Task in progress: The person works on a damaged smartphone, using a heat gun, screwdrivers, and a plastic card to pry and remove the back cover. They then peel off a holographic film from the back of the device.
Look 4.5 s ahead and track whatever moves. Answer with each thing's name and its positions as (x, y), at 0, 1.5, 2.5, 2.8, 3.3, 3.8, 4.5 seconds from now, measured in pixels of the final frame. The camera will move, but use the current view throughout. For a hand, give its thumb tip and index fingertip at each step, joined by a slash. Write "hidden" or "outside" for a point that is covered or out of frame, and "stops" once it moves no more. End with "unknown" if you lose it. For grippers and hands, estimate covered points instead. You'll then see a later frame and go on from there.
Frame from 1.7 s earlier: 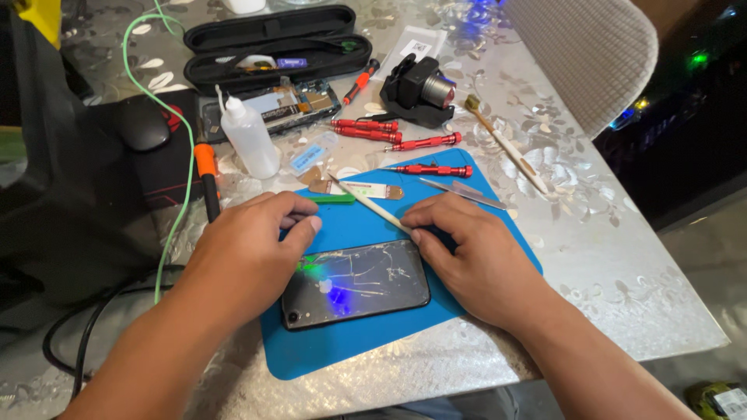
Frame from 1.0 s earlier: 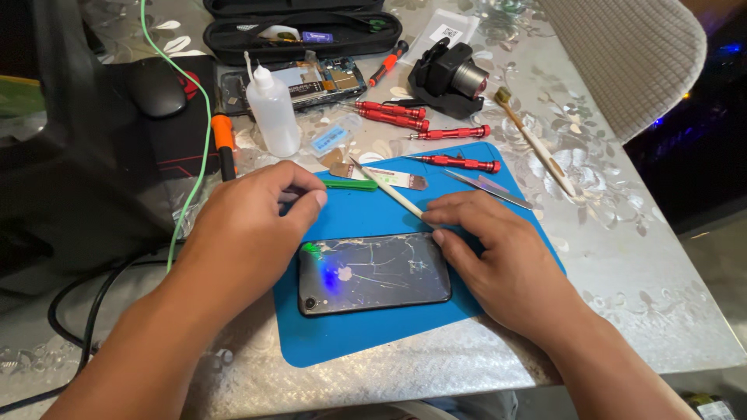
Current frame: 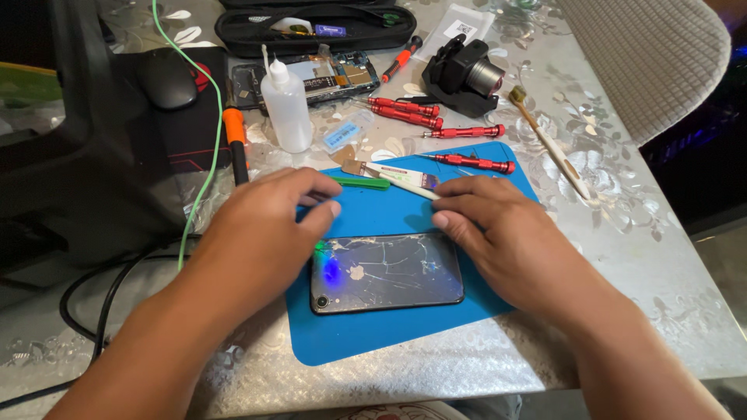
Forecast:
white-handled craft knife: (409, 187) (409, 187) (409, 187) (409, 187) (409, 187) (417, 190) (473, 191)
translucent squeeze bottle: (286, 108) (277, 128) stops
left hand: (332, 210)/(330, 189) (291, 138)/(258, 91) (346, 255)/(329, 200) (363, 313)/(355, 226) (358, 313)/(356, 224) (367, 305)/(364, 231) (373, 260)/(366, 215)
right hand: (439, 222)/(436, 202) (449, 235)/(445, 211) (449, 244)/(444, 219) (461, 233)/(455, 209) (446, 262)/(443, 226) (459, 210)/(453, 186) (516, 172)/(530, 129)

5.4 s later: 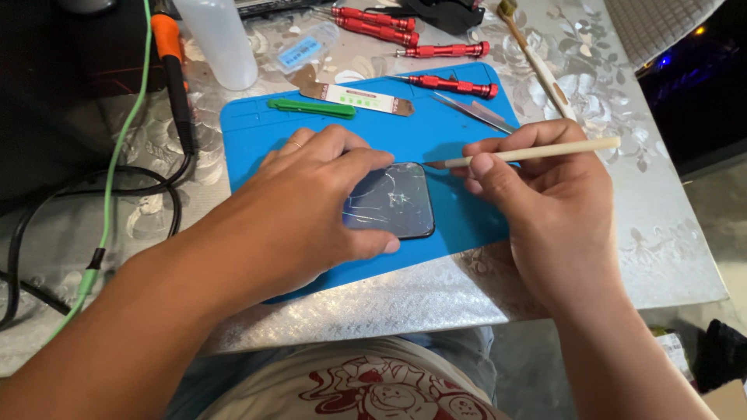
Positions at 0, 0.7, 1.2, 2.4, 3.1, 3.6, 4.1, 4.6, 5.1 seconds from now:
cracked black smartphone: (356, 205) (366, 199) (359, 203) (337, 187) (346, 205) (346, 207) (377, 229) stops
white-handled craft knife: (523, 154) (528, 157) (456, 174) (448, 189) (479, 154) (499, 132) outside outside outside
black headlamp: (444, 8) (444, 8) (444, 8) (444, 8) (444, 8) (444, 8) outside outside outside
left hand: (389, 253)/(384, 161) (390, 252)/(383, 156) (312, 262)/(300, 166) (306, 126)/(323, 106) (348, 152)/(338, 112) (341, 157)/(329, 118) (394, 139)/(387, 106) (421, 133)/(418, 103) (406, 142)/(404, 113)
right hand: (482, 156)/(505, 149) (487, 159)/(507, 152) (414, 218)/(420, 164) (412, 200)/(411, 178) (450, 157)/(447, 140) (465, 131)/(455, 113) (484, 23)/outside (494, 12)/outside (539, 15)/outside

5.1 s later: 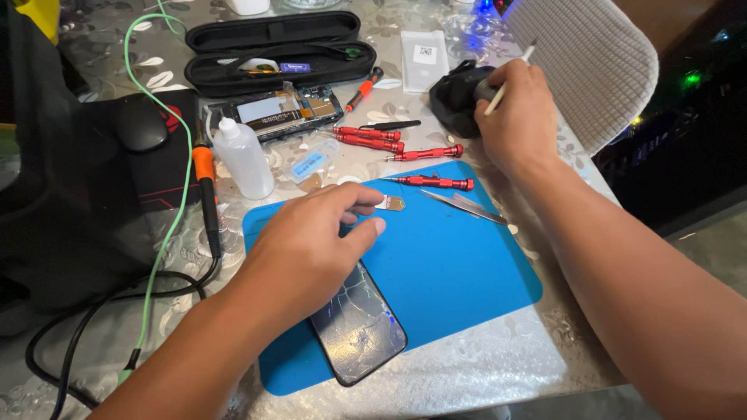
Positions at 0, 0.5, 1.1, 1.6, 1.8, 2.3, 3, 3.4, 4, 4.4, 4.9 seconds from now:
white-handled craft knife: (509, 79) (481, 86) hidden hidden hidden hidden (421, 107) (428, 174) (444, 178) (452, 177) (459, 176)
clear plastic bag with QR label: (425, 60) (425, 60) (425, 60) (432, 50) (433, 47) (414, 66) (400, 87) stops
red precision screwdriver: (427, 153) (427, 153) (427, 153) (428, 155) (428, 153) (407, 161) (424, 153) stops
left hand: (379, 229)/(376, 203) (372, 231)/(368, 202) (369, 237)/(365, 207) (377, 239)/(374, 207) (377, 236)/(374, 206) (380, 237)/(377, 206) (359, 243)/(359, 215) (327, 236)/(329, 210) (381, 137)/(361, 124) (384, 119)/(358, 124) (357, 142)/(348, 142)
right hand: (483, 107)/(500, 85) (456, 99)/(470, 76) (397, 97)/(402, 84) (424, 93)/(422, 80) (424, 95)/(417, 81) (394, 110)/(390, 95) (409, 115)/(404, 107) (408, 182)/(395, 160) (426, 183)/(418, 164) (436, 183)/(427, 165) (440, 181)/(431, 166)

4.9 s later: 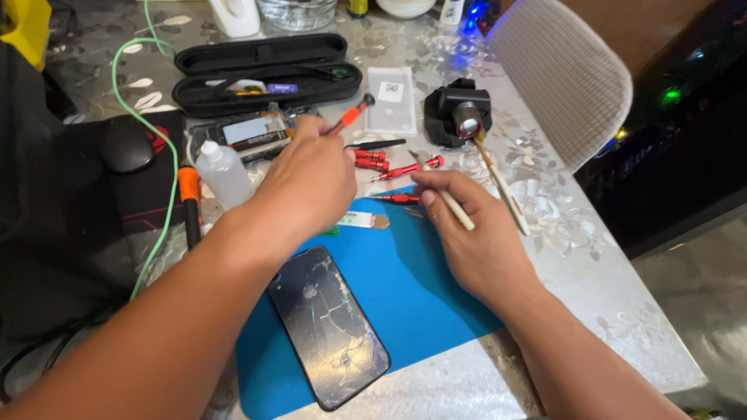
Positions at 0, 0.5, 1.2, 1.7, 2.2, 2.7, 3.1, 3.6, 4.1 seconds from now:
white-handled craft knife: (444, 192) (445, 192) (440, 198) (414, 224) (406, 241) (407, 242) (407, 241) (408, 240) (384, 255)
orange and black screwdriver: (349, 117) (345, 178) (319, 181) stops
red precision screwdriver: (411, 169) (411, 169) (390, 170) (377, 165) stops
left hand: (345, 158)/(336, 158) (325, 214)/(323, 199) (310, 274)/(302, 214) (316, 328)/(297, 242) (302, 352)/(292, 247) (304, 352)/(296, 247) (303, 355)/(295, 248) (304, 357)/(295, 241) (290, 292)/(242, 237)
right hand: (425, 197)/(416, 182) (427, 196)/(416, 182) (424, 211)/(414, 184) (407, 228)/(404, 218) (390, 245)/(394, 241) (395, 245)/(399, 239) (400, 241)/(397, 236) (404, 239)/(399, 238) (364, 285)/(356, 251)

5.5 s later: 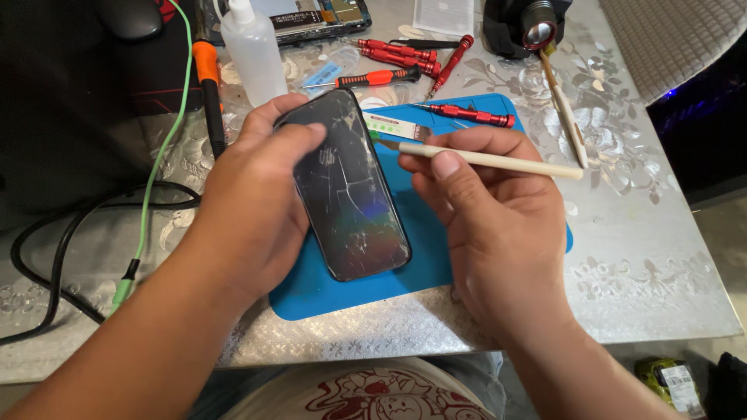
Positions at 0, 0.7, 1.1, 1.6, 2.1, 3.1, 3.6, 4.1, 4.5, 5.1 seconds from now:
white-handled craft knife: (481, 159) (476, 175) (474, 182) (467, 174) (468, 173) (472, 182) (449, 215) (457, 195) (465, 182) (468, 187)
left hand: (310, 131)/(310, 99) (351, 134)/(316, 97) stops
right hand: (447, 159)/(453, 145) (432, 172)/(444, 154) (428, 179)/(434, 159) (430, 176)/(429, 153) (435, 174)/(434, 150) (433, 179)/(433, 158) (401, 194)/(398, 185) (409, 185)/(401, 161) (425, 179)/(420, 155) (429, 185)/(425, 163)

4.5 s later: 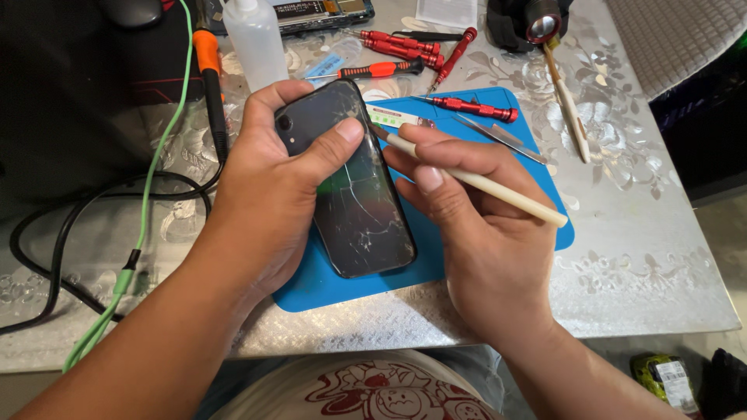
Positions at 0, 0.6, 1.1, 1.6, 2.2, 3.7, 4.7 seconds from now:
cracked black smartphone: (347, 178) (347, 178) (350, 180) (351, 179) (351, 180) (353, 181) (337, 209)
white-handled craft knife: (469, 176) (472, 181) (477, 162) (478, 172) (479, 164) (493, 143) (448, 160)
left hand: (350, 128)/(314, 88) (349, 124)/(320, 86) (354, 120)/(325, 86) (359, 119)/(329, 85) (356, 118)/(329, 86) (349, 125)/(338, 90) (317, 155)/(297, 130)
right hand: (428, 172)/(424, 148) (433, 178)/(429, 157) (446, 164)/(443, 133) (444, 172)/(438, 151) (450, 165)/(446, 136) (458, 145)/(451, 120) (467, 183)/(441, 165)

